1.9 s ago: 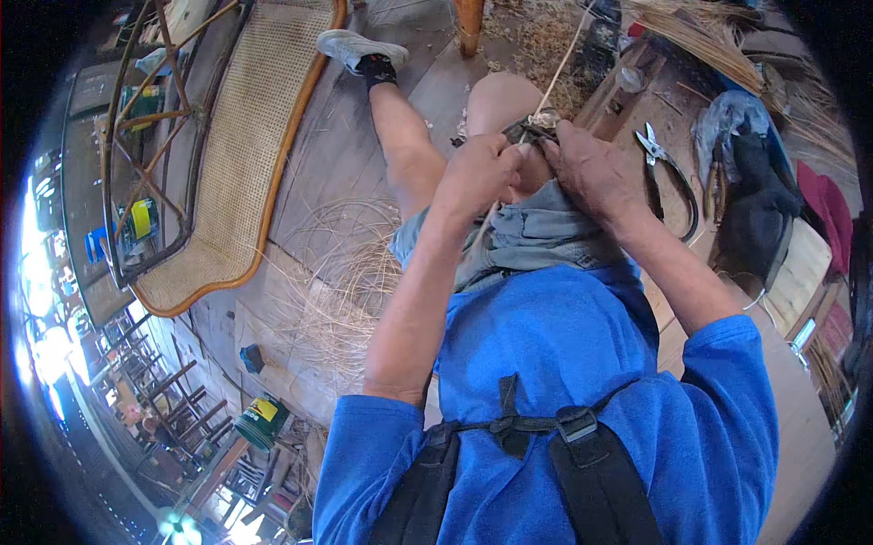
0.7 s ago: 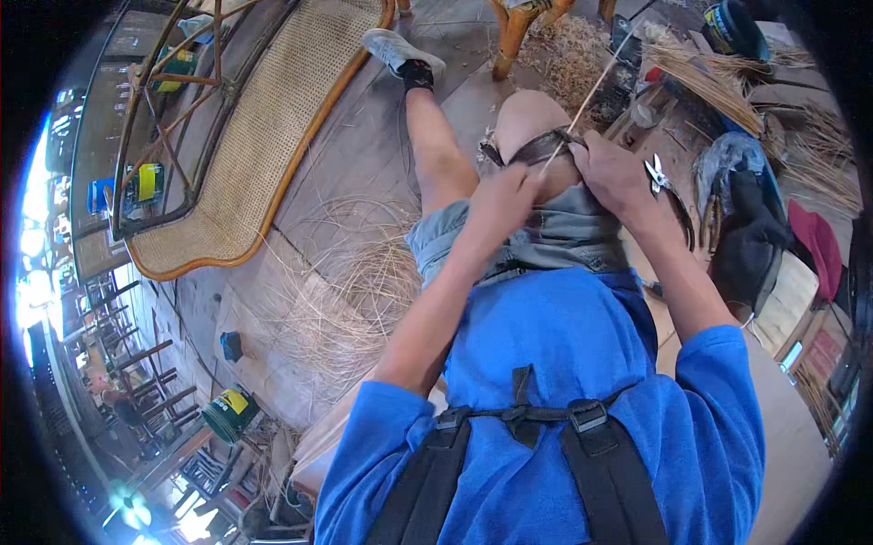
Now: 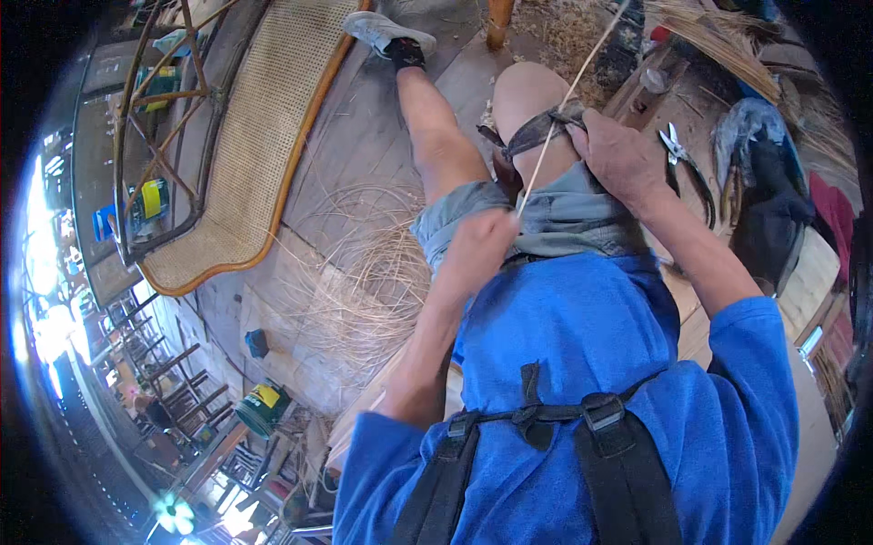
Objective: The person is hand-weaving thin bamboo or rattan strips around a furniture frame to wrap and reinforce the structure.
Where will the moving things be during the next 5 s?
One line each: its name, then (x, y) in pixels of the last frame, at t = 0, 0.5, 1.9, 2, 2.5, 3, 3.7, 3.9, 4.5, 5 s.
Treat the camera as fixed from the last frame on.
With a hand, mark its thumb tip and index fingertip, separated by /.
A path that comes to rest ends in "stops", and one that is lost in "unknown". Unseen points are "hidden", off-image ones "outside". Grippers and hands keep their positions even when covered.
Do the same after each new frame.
long thin rattan strip: (542, 158) (476, 233) (534, 176) (531, 180) (561, 167) (574, 158) (519, 135) (541, 156) (538, 162) (530, 148)
dark-handled knife: (576, 123) (568, 126) (565, 190) (580, 168) (644, 148) (641, 100) (638, 131) (582, 180) (664, 80) (648, 130)
left hand: (517, 218)/(504, 245) (424, 262)/(416, 258) (504, 217)/(510, 232) (494, 234)/(499, 243) (487, 231)/(487, 230) (514, 249)/(515, 248) (496, 175)/(509, 177) (523, 172)/(533, 177) (505, 208)/(513, 210) (471, 208)/(466, 199)
right hand: (577, 131)/(593, 130) (569, 136)/(586, 134) (541, 158)/(541, 175) (559, 126)/(555, 137) (650, 89)/(616, 93) (629, 86)/(628, 66) (633, 111)/(632, 125) (565, 127)/(542, 146) (661, 59)/(666, 80) (651, 52)/(621, 69)

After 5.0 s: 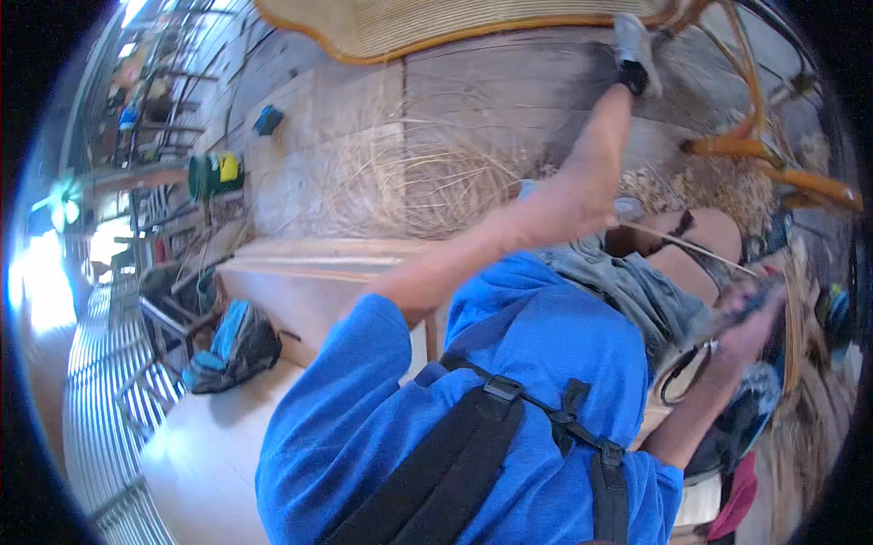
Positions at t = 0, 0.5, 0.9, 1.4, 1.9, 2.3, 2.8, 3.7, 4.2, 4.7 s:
long thin rattan strip: (675, 241) (573, 160) (413, 86) (672, 222) (633, 252) (719, 247) (659, 256) (618, 244) hidden hidden
dark-handled knife: (730, 316) (790, 337) (787, 313) (645, 286) (673, 290) (748, 297) (707, 257) (709, 264) (723, 279) (750, 275)
left hand: (608, 226)/(605, 214) (409, 123)/(405, 122) (391, 114)/(396, 120) (639, 236)/(637, 246) (560, 264)/(556, 275) (689, 259)/(677, 265) (605, 266)/(591, 275) (541, 245)/(520, 242) (314, 176)/(312, 175) (222, 166)/(223, 168)
right hand: (779, 289)/(757, 273) (821, 330)/(808, 308) (821, 298)/(807, 272) (649, 242)/(636, 241) (680, 255)/(669, 260) (752, 298)/(752, 281) (703, 264)/(713, 271) (704, 268)/(712, 279) (722, 283)/(725, 280) (756, 281)/(743, 284)

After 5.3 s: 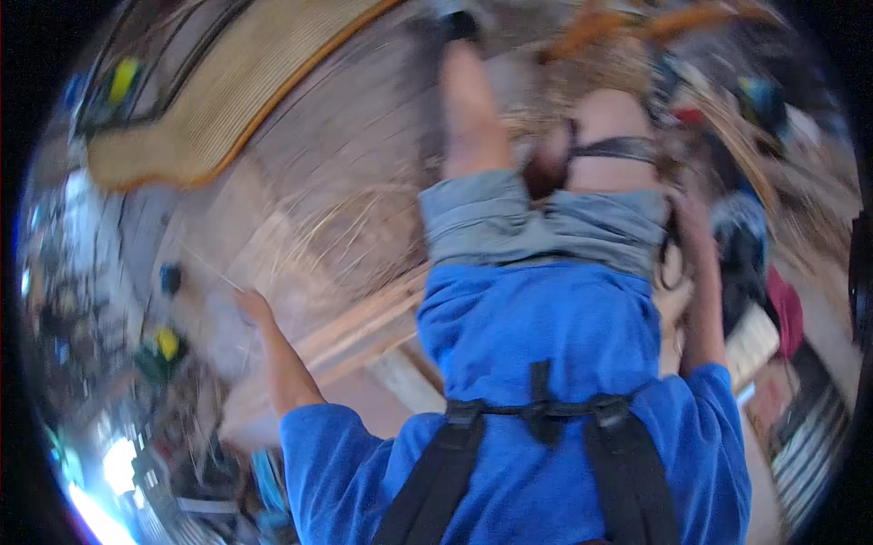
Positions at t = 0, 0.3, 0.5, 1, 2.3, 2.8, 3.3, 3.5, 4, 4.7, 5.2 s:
long thin rattan strip: (218, 275) hidden hidden hidden (693, 186) (633, 156) (618, 161) (603, 149) (638, 166) (628, 177) (740, 183)
dark-handled knife: (682, 205) (681, 228) (707, 210) (725, 185) (756, 236) (734, 219) (730, 217) (734, 210) (679, 206) (658, 247) (650, 270)
left hand: (249, 288)/(237, 288) (391, 209)/(386, 206) (423, 144)/(428, 146) (482, 136)/(472, 120) (611, 179)/(594, 180) (448, 148)/(428, 164) (415, 155)/(399, 155) (209, 207)/(196, 212) (621, 175)/(609, 169) (524, 208)/(514, 188) (723, 180)/(706, 174)
right hand: (670, 196)/(673, 188) (665, 218)/(664, 232) (688, 200)/(684, 209) (724, 160)/(718, 164) (744, 196)/(736, 197) (740, 185)/(735, 187) (739, 186)/(735, 186) (738, 181)/(733, 183) (656, 162)/(649, 166) (656, 237)/(660, 232) (655, 237)/(680, 223)

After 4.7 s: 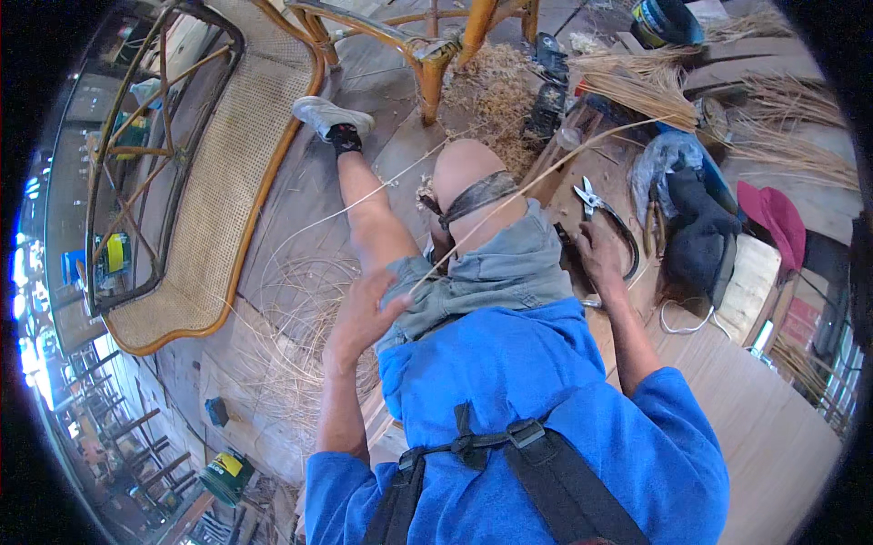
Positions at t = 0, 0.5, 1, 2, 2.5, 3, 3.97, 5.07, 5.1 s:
long thin rattan strip: (491, 214) (621, 136) (579, 169) (517, 219) (541, 226) (527, 251) (481, 245) (500, 234) (503, 234)
dark-handled knife: (570, 252) (574, 278) stops
black-handled shears: (602, 218) (611, 219) (629, 242) (687, 239) (550, 297) (505, 303) (303, 345) (313, 303) (308, 302)
left hand: (402, 295)/(396, 279) (596, 148)/(582, 152) (528, 198)/(528, 203) (482, 246)/(488, 248) (516, 258)/(517, 260) (496, 270)/(496, 276) (461, 255)/(469, 253) (483, 243)/(489, 248) (491, 247)/(496, 251)
right hand: (579, 237)/(585, 227) (586, 234)/(605, 206) (600, 220)/(598, 223) (682, 197)/(677, 218) (558, 254)/(557, 267) (562, 268)/(556, 272) (526, 256)/(525, 241) (514, 224)/(520, 232) (513, 220)/(518, 230)

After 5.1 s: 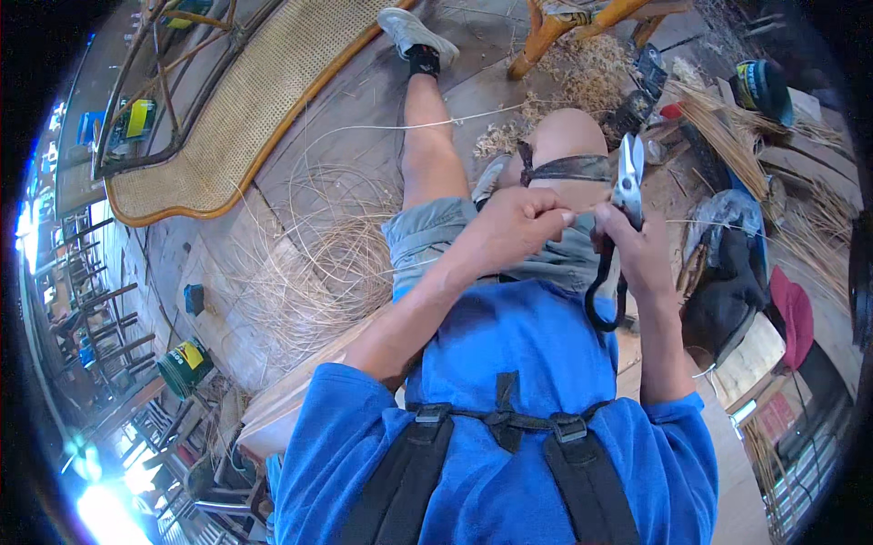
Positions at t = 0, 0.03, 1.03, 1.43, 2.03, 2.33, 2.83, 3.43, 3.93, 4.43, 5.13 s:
long thin rattan strip: (581, 213) (584, 214) (582, 202) (570, 207) (572, 202) (561, 194) (569, 210) (562, 198) (662, 195) (573, 225) (560, 245)
black-handled shears: (621, 218) (621, 216) (630, 248) (690, 220) (650, 236) (633, 255) (634, 248) (646, 300) (636, 316) (634, 326) (634, 326)
shorter thin rattan strip: (709, 223) (709, 223) (709, 223) (709, 223) (709, 223) (709, 223) (709, 223) (709, 223) (709, 223) (709, 223) (684, 203)
left hand: (563, 214)/(563, 222) (569, 222)/(569, 227) (556, 213)/(553, 223) (524, 224)/(524, 235) (511, 224)/(512, 231) (523, 209)/(525, 223) (533, 221)/(537, 226) (532, 212)/(535, 224) (648, 226)/(637, 215) (641, 244)/(633, 243) (400, 160)/(403, 151)
right hand: (600, 210)/(599, 220) (602, 205)/(598, 216) (610, 232)/(610, 241) (684, 185)/(678, 200) (639, 205)/(634, 230) (620, 237)/(624, 249) (620, 224)/(619, 244) (639, 271)/(636, 288) (617, 302)/(637, 305) (634, 273)/(651, 270) (730, 228)/(728, 218)

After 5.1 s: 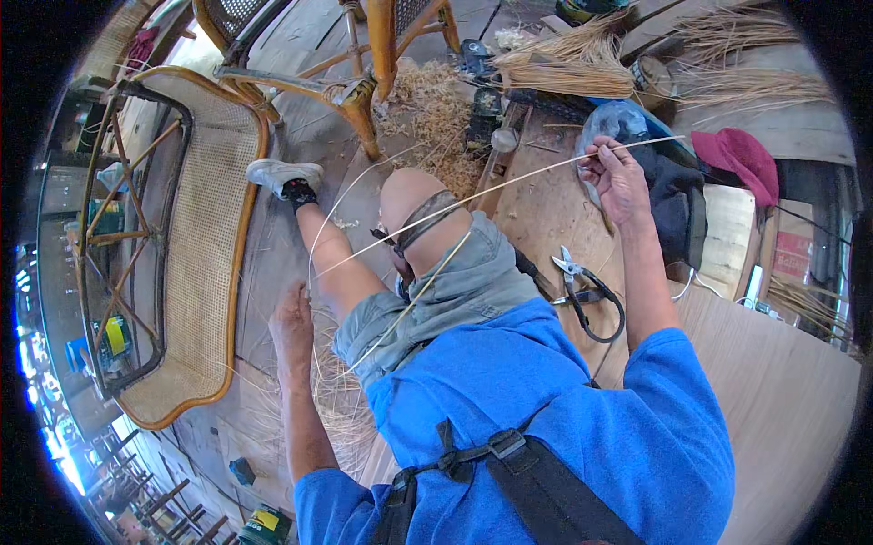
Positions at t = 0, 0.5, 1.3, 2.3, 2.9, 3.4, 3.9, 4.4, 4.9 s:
dark-handled knife: (535, 275) (531, 270) (480, 225) (482, 212) (414, 230) (457, 210) (415, 219) (403, 231) (411, 225)
shorter thin rattan strip: (477, 195) (450, 218) (444, 197) (435, 196) (429, 208) (410, 241) (412, 279) (426, 184) (409, 264)
left hand: (305, 296)/(304, 288) (418, 273)/(415, 289) (431, 244)/(429, 259) (424, 253)/(416, 262) (414, 256)/(425, 275) (389, 326)/(396, 348) (394, 376)/(390, 381) (408, 232)/(400, 238) (394, 344)/(394, 359)
right hand: (605, 147)/(598, 139) (536, 248)/(540, 240) (496, 208)/(494, 210) (488, 191)/(486, 186) (442, 221)/(459, 213) (466, 184)/(475, 184) (443, 213)/(456, 203) (430, 222)/(444, 211) (438, 213)/(451, 203)

